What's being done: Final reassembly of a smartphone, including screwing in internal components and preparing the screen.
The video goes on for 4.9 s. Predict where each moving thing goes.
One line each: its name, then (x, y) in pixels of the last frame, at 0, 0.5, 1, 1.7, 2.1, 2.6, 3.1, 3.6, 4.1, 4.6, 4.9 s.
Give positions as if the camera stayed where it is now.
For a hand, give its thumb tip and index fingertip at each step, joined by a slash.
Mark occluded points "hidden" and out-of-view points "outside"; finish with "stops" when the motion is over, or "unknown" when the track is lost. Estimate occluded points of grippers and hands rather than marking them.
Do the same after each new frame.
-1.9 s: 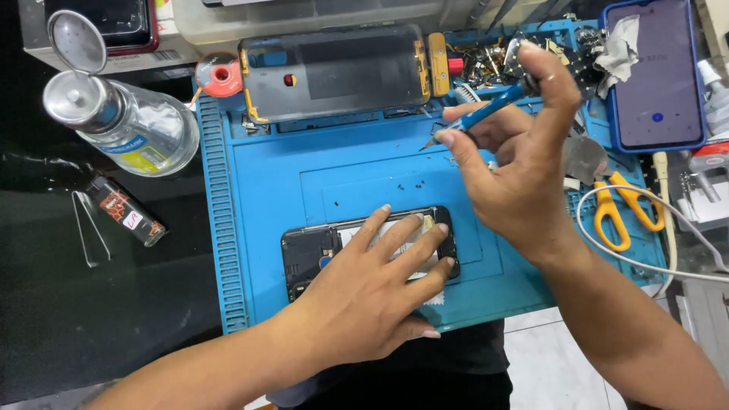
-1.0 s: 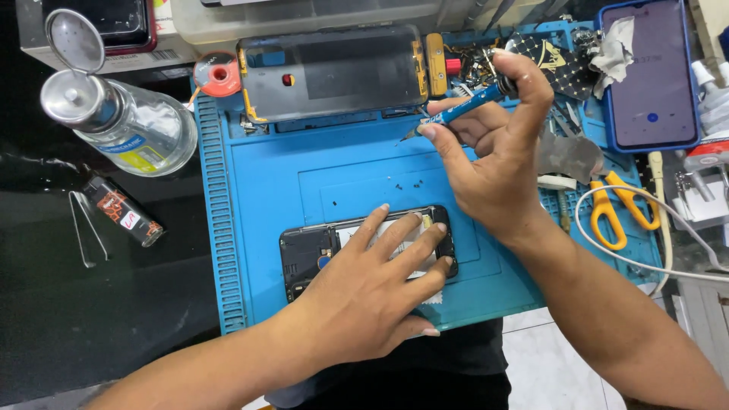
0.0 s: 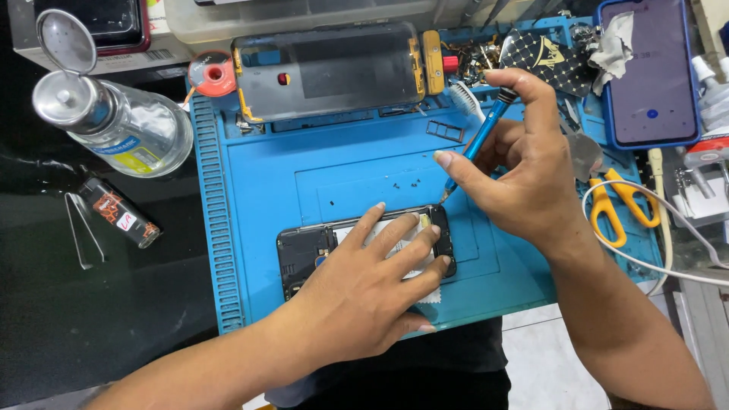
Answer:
blue precision screwdriver: (478, 142) (469, 172) (480, 187) (470, 183) (467, 183) (470, 180) (521, 125) (497, 111) (483, 115) (504, 164) (509, 170)
left hand: (426, 328)/(444, 265) (430, 328)/(443, 264) (428, 329)/(445, 264) (431, 329)/(443, 265) (431, 327)/(441, 266) (433, 329)/(442, 266) (441, 333)/(444, 263) (438, 334)/(441, 271) (438, 325)/(438, 275) stops
right hand: (440, 158)/(489, 79) (434, 201)/(478, 140) (436, 215)/(496, 159) (445, 209)/(478, 157) (442, 213)/(477, 156) (444, 209)/(479, 147) (474, 148)/(572, 55) (458, 129)/(536, 52) (448, 134)/(518, 59) (469, 177)/(524, 103) (477, 179)/(536, 108)

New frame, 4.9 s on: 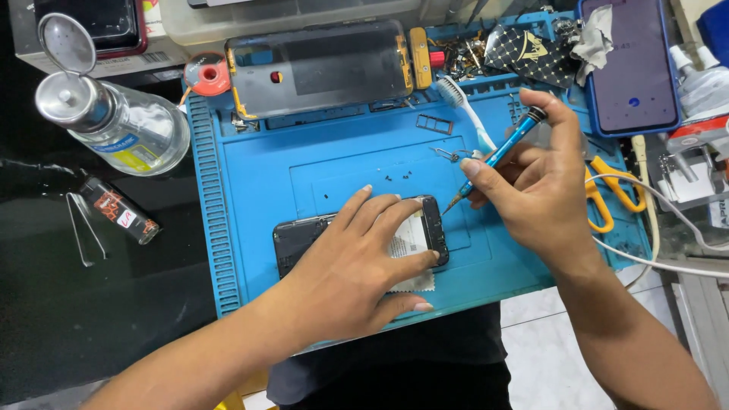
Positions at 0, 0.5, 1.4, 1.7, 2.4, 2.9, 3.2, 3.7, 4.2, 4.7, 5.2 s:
blue precision screwdriver: (496, 158) (505, 196) (499, 199) (498, 199) (497, 200) (497, 200) (502, 220) (484, 244) stops
left hand: (432, 309)/(433, 263) (422, 297)/(439, 259) (413, 310)/(441, 266) (413, 313)/(443, 264) (413, 314)/(441, 265) (412, 314)/(441, 264) (413, 314)/(443, 264) (413, 314)/(450, 259) (415, 314)/(457, 257) (414, 314)/(442, 264) (414, 314)/(447, 262)
right hand: (465, 168)/(519, 98) (478, 204)/(525, 139) (471, 208)/(515, 144) (469, 208)/(514, 143) (469, 208)/(513, 143) (468, 209)/(516, 143) (460, 245)/(525, 181) (450, 268)/(494, 225) (447, 267)/(502, 217) (459, 267)/(494, 224) (457, 266)/(504, 217)

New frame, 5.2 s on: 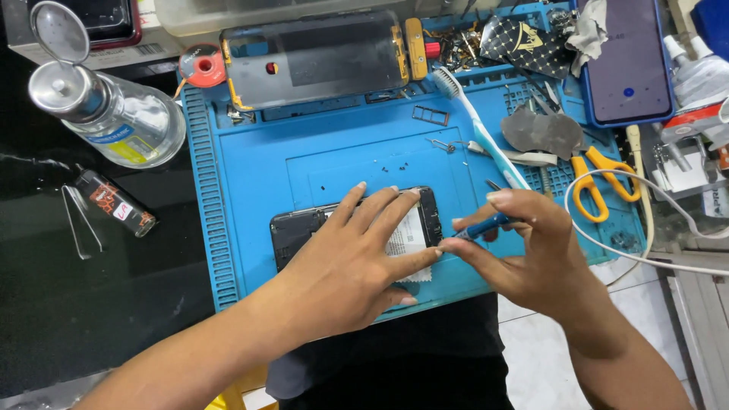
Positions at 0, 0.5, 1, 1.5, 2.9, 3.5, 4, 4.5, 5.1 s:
blue precision screwdriver: (481, 227) (484, 230) (481, 227) (477, 228) (516, 153) (423, 110) (448, 112) (496, 164) (490, 165)
right hand: (452, 255)/(497, 203) (441, 252)/(502, 207) (445, 251)/(498, 201) (445, 257)/(490, 204) (473, 170)/(573, 90) (394, 131)/(440, 50) (418, 129)/(467, 45) (472, 178)/(527, 111) (470, 178)/(517, 119)

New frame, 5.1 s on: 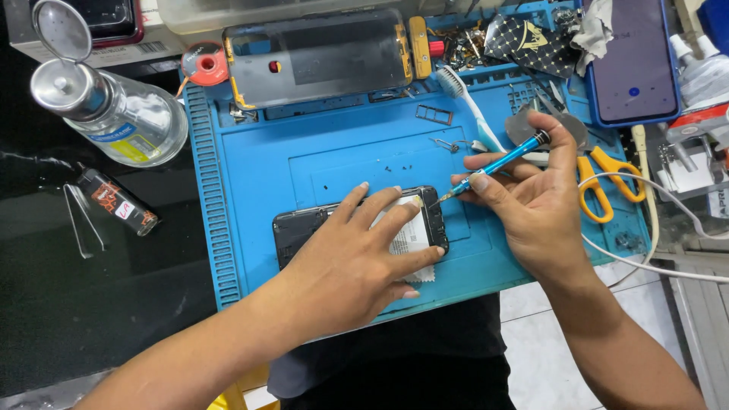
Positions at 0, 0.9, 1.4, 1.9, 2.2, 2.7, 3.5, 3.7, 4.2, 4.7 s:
blue precision screwdriver: (497, 165) (498, 166) (499, 169) (481, 178) (484, 177) (468, 194) (464, 184) stops
right hand: (476, 178)/(524, 119) (478, 181)/(524, 120) (471, 190)/(523, 130) (459, 203)/(492, 155) (459, 202)/(497, 152) (450, 219)/(476, 176) (431, 211)/(472, 162) (423, 213)/(477, 162) (430, 215)/(470, 159) (431, 215)/(472, 168)

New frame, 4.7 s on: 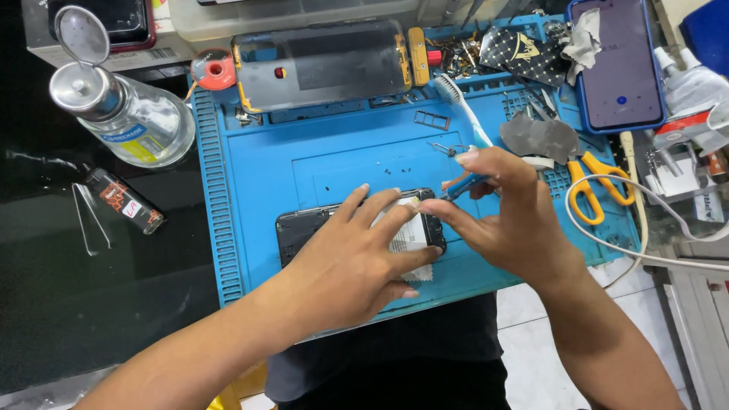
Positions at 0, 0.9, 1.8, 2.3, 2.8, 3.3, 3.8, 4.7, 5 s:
blue precision screwdriver: (461, 186) (462, 181) (459, 181) (459, 182) (426, 116) (446, 123) (502, 177) (497, 185) (497, 185)
right hand: (429, 216)/(469, 169) (435, 208)/(467, 159) (434, 212)/(464, 161) (431, 208)/(456, 156) (399, 137)/(440, 59) (420, 141)/(463, 68) (473, 193)/(535, 128) (471, 198)/(526, 138) (470, 198)/(527, 139)

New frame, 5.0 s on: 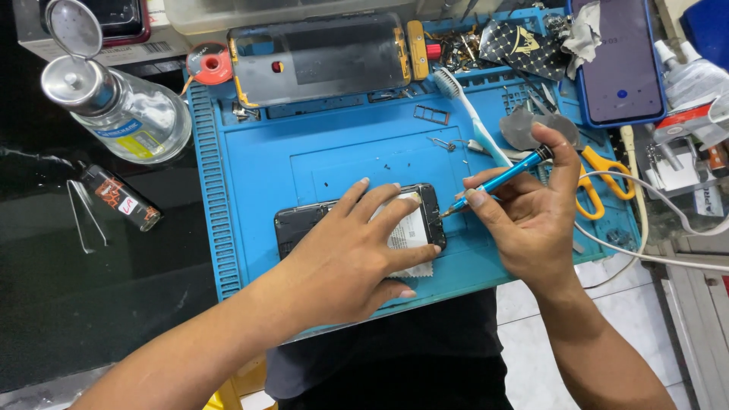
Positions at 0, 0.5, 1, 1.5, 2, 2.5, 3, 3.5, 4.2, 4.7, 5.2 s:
blue precision screwdriver: (498, 180) (481, 198) (460, 202) (463, 203) (465, 200) stops
right hand: (471, 193)/(529, 133) (453, 224)/(496, 173) (431, 229)/(465, 183) (432, 230)/(467, 180) (428, 235)/(474, 182) (432, 225)/(479, 177) (442, 225)/(472, 166) (447, 227)/(471, 180) (441, 228)/(470, 179) (437, 224)/(473, 177) (440, 220)/(468, 172)

